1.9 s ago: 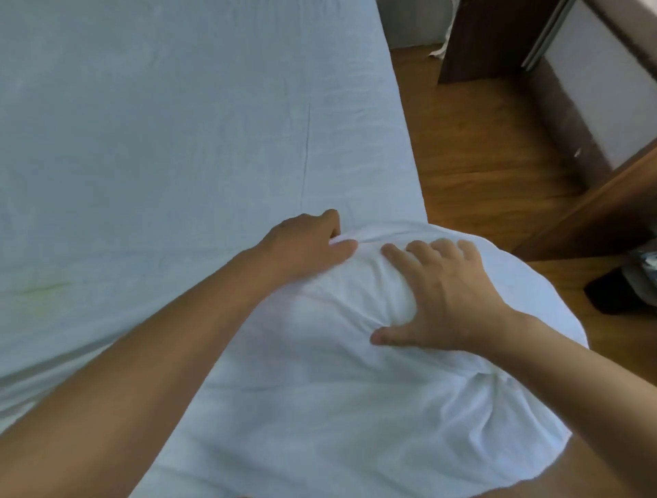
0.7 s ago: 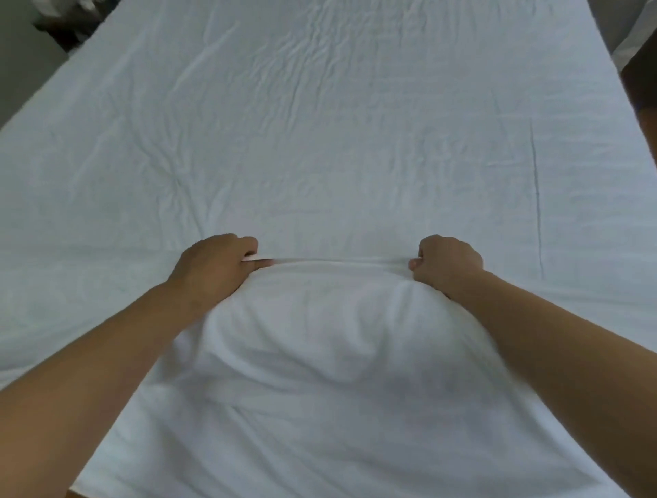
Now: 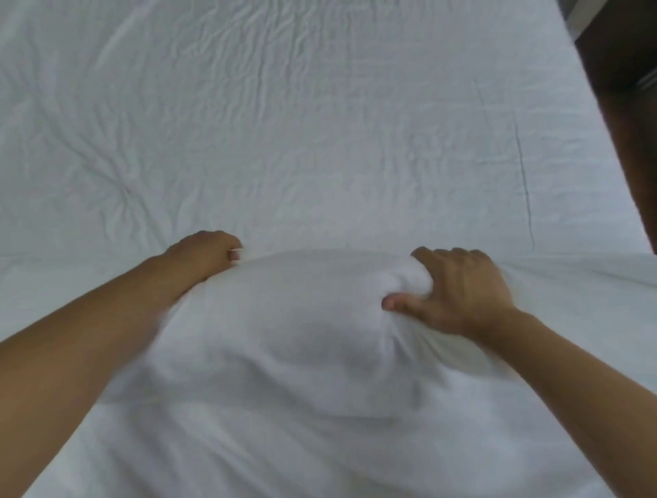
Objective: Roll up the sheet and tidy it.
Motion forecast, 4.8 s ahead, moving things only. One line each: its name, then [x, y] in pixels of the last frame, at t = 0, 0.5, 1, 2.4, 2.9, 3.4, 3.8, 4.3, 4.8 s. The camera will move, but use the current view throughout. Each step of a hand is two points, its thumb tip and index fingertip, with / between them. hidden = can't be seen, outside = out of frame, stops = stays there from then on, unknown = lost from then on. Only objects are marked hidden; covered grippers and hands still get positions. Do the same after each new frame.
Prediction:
white duvet sheet: [308, 359] [425, 330] [607, 306] [649, 349] outside [617, 329] [632, 322] [651, 334] outside
left hand: [228, 261]/[233, 259] [293, 331]/[293, 260] [594, 413]/outside outside outside outside outside outside outside
right hand: [383, 299]/[417, 271] [513, 273]/[535, 245] outside outside outside outside outside outside outside

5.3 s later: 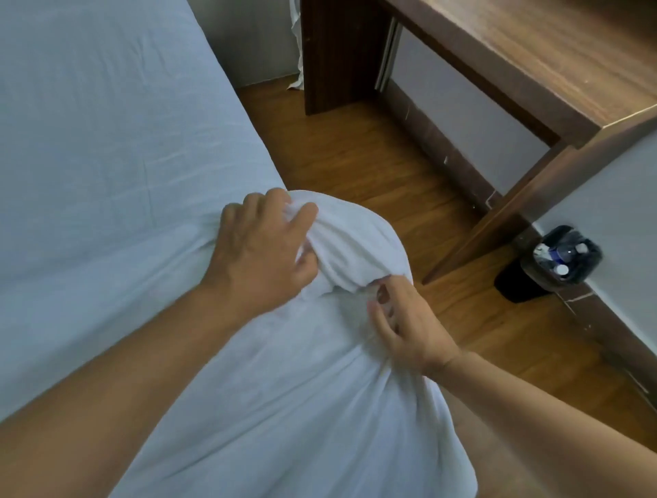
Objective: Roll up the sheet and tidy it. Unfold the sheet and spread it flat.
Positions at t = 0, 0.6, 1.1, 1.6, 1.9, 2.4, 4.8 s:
white duvet sheet: [267, 370] [253, 355] [210, 357] [92, 405] outside outside hidden
left hand: [316, 259]/[307, 201] [274, 252]/[280, 189] [255, 226]/[223, 175] [41, 368]/outside outside outside unknown
right hand: [372, 301]/[374, 295] [330, 210]/[336, 221] [359, 352]/[358, 354] [155, 319]/[143, 284] outside unknown

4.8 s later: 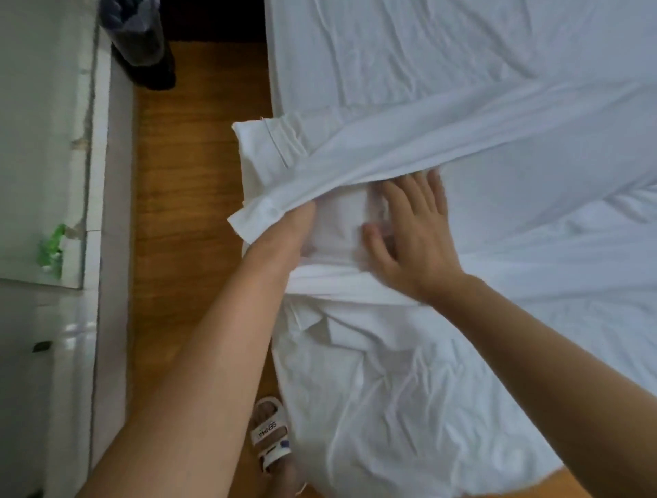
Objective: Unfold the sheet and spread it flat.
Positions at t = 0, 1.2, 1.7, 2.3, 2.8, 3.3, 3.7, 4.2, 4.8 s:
white duvet sheet: [483, 257] [450, 274] [446, 246] [442, 205] [416, 173] [430, 136] [414, 189] [469, 185] [391, 166]
right hand: [372, 220]/[385, 185] [318, 346]/[329, 331] unknown

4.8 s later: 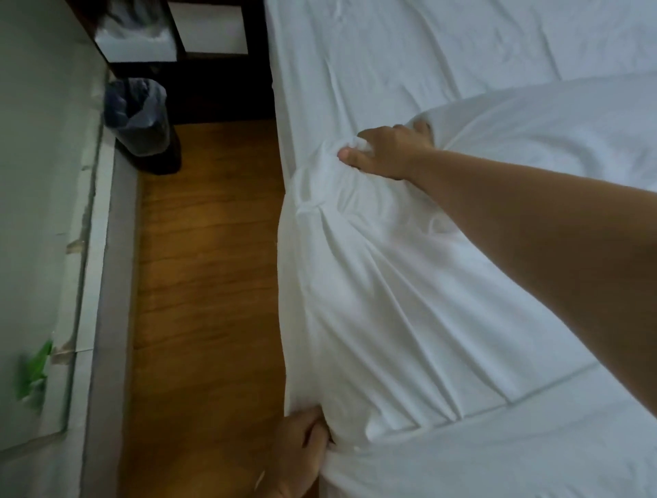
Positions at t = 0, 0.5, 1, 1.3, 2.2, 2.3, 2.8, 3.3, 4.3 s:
white duvet sheet: [462, 308] [593, 287] [532, 298] [510, 278] [528, 226] [536, 209] [471, 185] [467, 159] [418, 133]
left hand: [325, 415]/[341, 424] [397, 196]/[367, 174] [288, 290]/[276, 284] [319, 242]/[294, 230] [349, 112]/[343, 72] [374, 119]/[383, 54] [347, 63]/[348, 56] [341, 95]/[367, 88] [270, 91]/[265, 99]
right hand: [341, 150]/[369, 157] [440, 265]/[452, 267] [376, 307]/[372, 302] [372, 291]/[375, 294] [360, 199]/[378, 203] [329, 207]/[364, 198] [360, 210]/[363, 227] [295, 164]/[314, 157] [299, 135]/[292, 152]

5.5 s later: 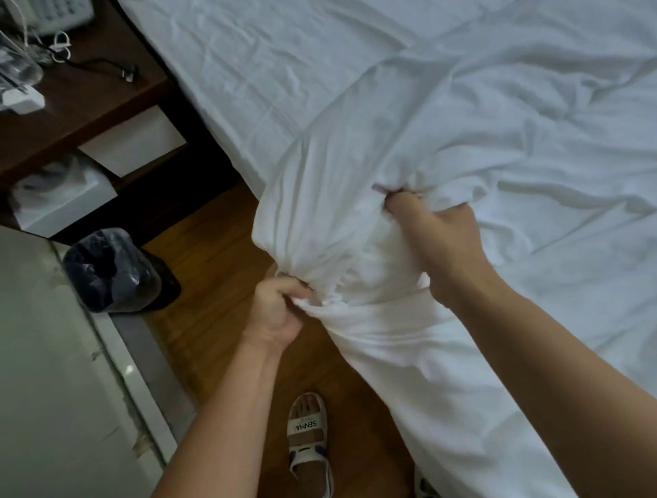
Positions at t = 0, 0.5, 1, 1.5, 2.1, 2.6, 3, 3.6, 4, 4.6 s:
white duvet sheet: [503, 236] [503, 238] [519, 238] [531, 267] [545, 203] [438, 207] [575, 123] [511, 126] [459, 86] [412, 112]
left hand: [310, 296]/[320, 258] [259, 238]/[280, 247] [350, 289]/[295, 248] [348, 251]/[351, 246] [273, 227]/[308, 217] [241, 233]/[243, 226] [405, 150]/[374, 107] [301, 67]/[280, 55] [294, 54]/[310, 15] [265, 84]/[267, 61]
right hand: [395, 198]/[397, 197] [393, 210]/[405, 218] [423, 236]/[395, 222] [413, 400]/[397, 366] [382, 235]/[407, 132] [293, 115]/[353, 128] [375, 206]/[451, 152] [417, 230]/[439, 252] [297, 146]/[348, 115] [324, 232]/[316, 219]

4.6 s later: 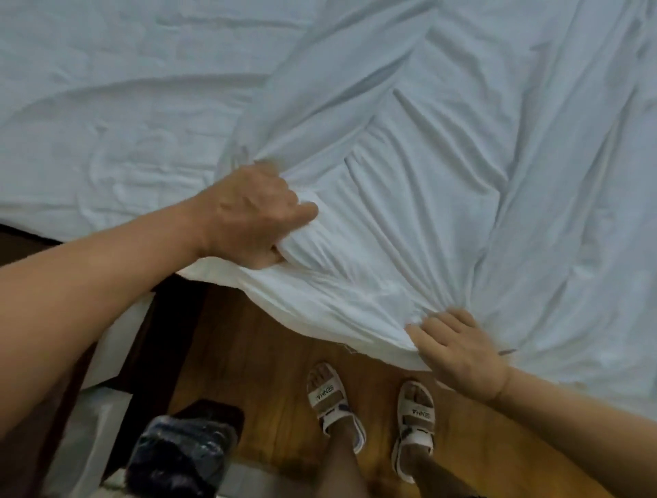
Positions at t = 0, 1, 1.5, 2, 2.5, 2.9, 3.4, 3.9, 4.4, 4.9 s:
white duvet sheet: [462, 195] [440, 184] [372, 172] [329, 154] [340, 186] [340, 194] [342, 213] [325, 191] [389, 113] [362, 79]
left hand: [293, 247]/[282, 225] [240, 237]/[230, 219] [236, 295]/[246, 293] [261, 265]/[183, 258] [247, 323]/[256, 327] [187, 266]/[133, 237] [237, 318]/[241, 325] [224, 294]/[225, 307] [286, 169]/[232, 131] [163, 109]/[149, 122]
right hand: [424, 328]/[410, 322] [273, 310]/[292, 285] [229, 221]/[242, 233] [235, 193]/[224, 173] [226, 226]/[243, 207] [180, 200]/[200, 163] [221, 213]/[218, 190] [166, 175]/[192, 173] [298, 169]/[344, 102] [316, 170]/[353, 116]

